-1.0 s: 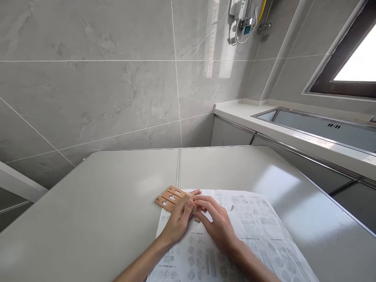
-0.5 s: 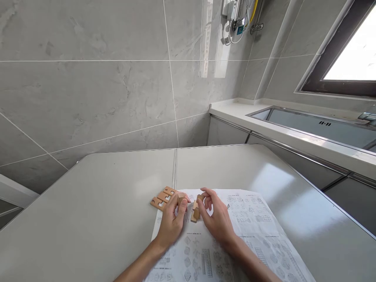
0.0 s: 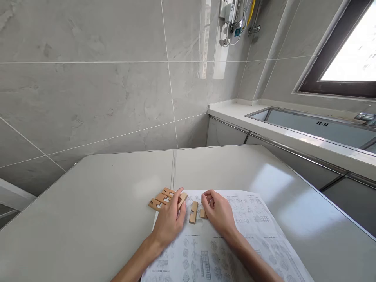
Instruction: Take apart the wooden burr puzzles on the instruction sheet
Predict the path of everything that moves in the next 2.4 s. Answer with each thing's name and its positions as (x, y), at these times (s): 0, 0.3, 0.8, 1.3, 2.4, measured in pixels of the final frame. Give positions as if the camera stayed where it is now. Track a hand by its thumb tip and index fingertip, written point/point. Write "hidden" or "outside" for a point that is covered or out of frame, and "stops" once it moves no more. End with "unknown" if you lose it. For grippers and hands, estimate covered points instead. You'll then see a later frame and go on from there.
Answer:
notched light wooden puzzle bar: (182, 201) (186, 209) (189, 216) (187, 221) (152, 253)
notched light wooden puzzle bar: (194, 212) (194, 212) (196, 213) (195, 216) (162, 245)
notched light wooden puzzle bar: (203, 213) (201, 216) (200, 216) (197, 215) (166, 240)
left hand: (185, 202)/(185, 190) (188, 210)/(192, 199) (193, 217)/(195, 209) (201, 230)/(200, 200) (167, 248)/(162, 224)
right hand: (203, 195)/(203, 202) (202, 198)/(203, 205) (199, 199)/(200, 206) (199, 200)/(197, 207) (198, 201)/(195, 207)

